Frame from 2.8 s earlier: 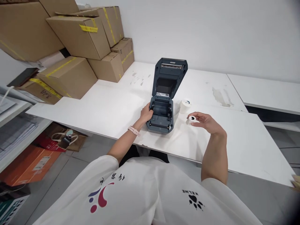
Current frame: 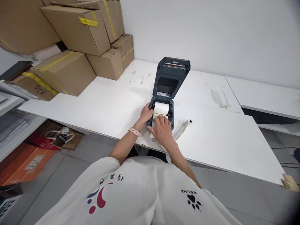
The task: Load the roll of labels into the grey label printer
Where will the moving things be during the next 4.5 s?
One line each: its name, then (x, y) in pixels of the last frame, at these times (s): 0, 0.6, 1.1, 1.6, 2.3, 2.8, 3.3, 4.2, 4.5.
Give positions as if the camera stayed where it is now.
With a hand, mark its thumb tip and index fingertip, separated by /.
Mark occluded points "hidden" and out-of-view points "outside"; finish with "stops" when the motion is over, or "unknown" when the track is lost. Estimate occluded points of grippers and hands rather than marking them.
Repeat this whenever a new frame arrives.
grey label printer: (163, 100) (163, 100) (164, 107) (163, 112) (162, 112) (162, 112) (163, 113) (164, 100) (164, 99)
left hand: (152, 111)/(154, 103) (154, 117)/(152, 110) (146, 113)/(141, 108) (155, 116)/(152, 110) (150, 126)/(147, 127) (152, 130)/(149, 139) (148, 122)/(147, 114) (153, 111)/(153, 102) (152, 112)/(153, 102)
right hand: (148, 126)/(153, 121) (174, 97)/(177, 87) (194, 93)/(181, 91) (169, 119)/(176, 111) (169, 119)/(174, 113) (165, 116)/(177, 105) unknown

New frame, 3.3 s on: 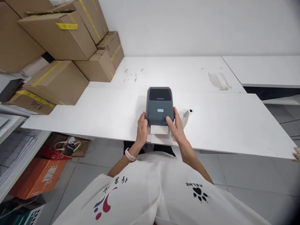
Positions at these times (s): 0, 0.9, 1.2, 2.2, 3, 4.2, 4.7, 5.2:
grey label printer: (160, 106) (159, 92) (159, 91) (159, 94) (158, 94) (158, 94) (158, 94) (159, 104)
large white label roll: (158, 102) (158, 102) (157, 102) (180, 95) stops
small white label roll: (190, 112) (190, 112) (190, 112) (190, 112) (155, 104) (158, 106) (158, 105) hidden
left hand: (146, 118)/(144, 111) (150, 106)/(148, 97) (149, 107)/(149, 97) (149, 107)/(148, 97) (150, 106)/(149, 97) (155, 104)/(149, 96) (154, 103)/(147, 96) (150, 104)/(144, 99)

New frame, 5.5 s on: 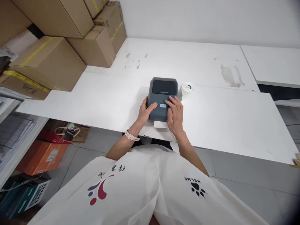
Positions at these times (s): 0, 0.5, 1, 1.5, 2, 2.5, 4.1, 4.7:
grey label printer: (163, 99) (163, 101) (163, 100) (163, 101) (163, 89) (163, 87) stops
large white label roll: (187, 91) (187, 91) (187, 91) (187, 91) (187, 91) (187, 91) hidden (161, 96)
left hand: (157, 102)/(154, 96) (158, 122)/(155, 133) (159, 124)/(154, 133) (139, 106)/(143, 113) (155, 99)/(151, 92) (149, 100)/(151, 93) stops
right hand: (170, 110)/(164, 101) (171, 110)/(167, 102) (163, 111)/(162, 106) (170, 108)/(176, 88) (184, 20)/outside (159, 94)/(157, 92) unknown

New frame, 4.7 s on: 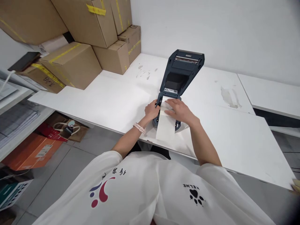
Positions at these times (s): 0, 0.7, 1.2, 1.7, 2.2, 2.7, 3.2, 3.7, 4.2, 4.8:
grey label printer: (170, 96) (170, 95) (172, 96) (172, 107) (171, 109) (171, 108) (171, 107) (174, 106) (173, 96) (171, 95)
left hand: (157, 107)/(159, 100) (163, 111)/(156, 102) (163, 115)/(155, 105) (161, 110)/(157, 100) (155, 120)/(151, 116) (169, 133)/(157, 137) (153, 118)/(155, 122) (157, 116)/(156, 105) (161, 106)/(159, 91) (159, 107)/(159, 94)
right hand: (166, 111)/(165, 102) (166, 120)/(164, 114) (212, 64)/(189, 65) (179, 118)/(173, 110) (179, 119)/(173, 111) (177, 119)/(171, 113) (172, 121)/(173, 112) (182, 124)/(191, 110) (192, 65)/(221, 37) (165, 110)/(164, 99)

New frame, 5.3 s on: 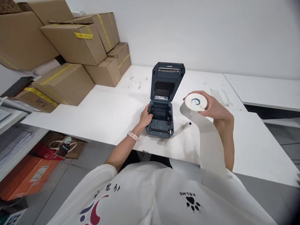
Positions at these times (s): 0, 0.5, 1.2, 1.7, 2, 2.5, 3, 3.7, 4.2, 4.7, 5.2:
large white label roll: (195, 105) (185, 110) stops
small white label roll: (189, 124) (189, 124) (189, 124) (188, 123) (163, 109) (158, 115) (159, 115) stops
left hand: (152, 116)/(150, 103) (152, 116)/(151, 104) (152, 116)/(150, 104) (152, 116)/(150, 104) (152, 116)/(151, 103) (154, 116)/(151, 103) (157, 115)/(151, 103) stops
right hand: (192, 114)/(187, 96) (184, 112)/(186, 102) (203, 137)/(201, 136) (186, 123)/(183, 117) (161, 111)/(158, 106) (161, 127)/(158, 124) (161, 129)/(158, 126) (155, 139)/(155, 126) (154, 139)/(155, 127) (155, 140)/(155, 127) (188, 93)/(192, 78)

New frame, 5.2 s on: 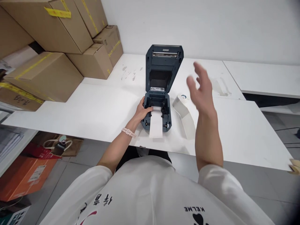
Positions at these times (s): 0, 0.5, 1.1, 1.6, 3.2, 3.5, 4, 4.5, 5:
grey label printer: (157, 96) (159, 103) (160, 108) (159, 108) (158, 101) (158, 97) stops
small white label roll: (157, 109) (157, 109) (157, 109) (157, 109) (157, 109) (157, 109) (186, 115) (240, 127) (189, 109)
left hand: (153, 108)/(147, 96) (136, 98)/(136, 96) (154, 113)/(153, 108) (155, 113)/(153, 108) (146, 104)/(149, 98) (152, 107)/(150, 93) (149, 109)/(145, 93) stops
right hand: (187, 81)/(191, 64) (193, 74)/(171, 77) (166, 117)/(171, 103) (165, 117)/(171, 104) (184, 93)/(184, 80) (174, 81)/(180, 67) unknown

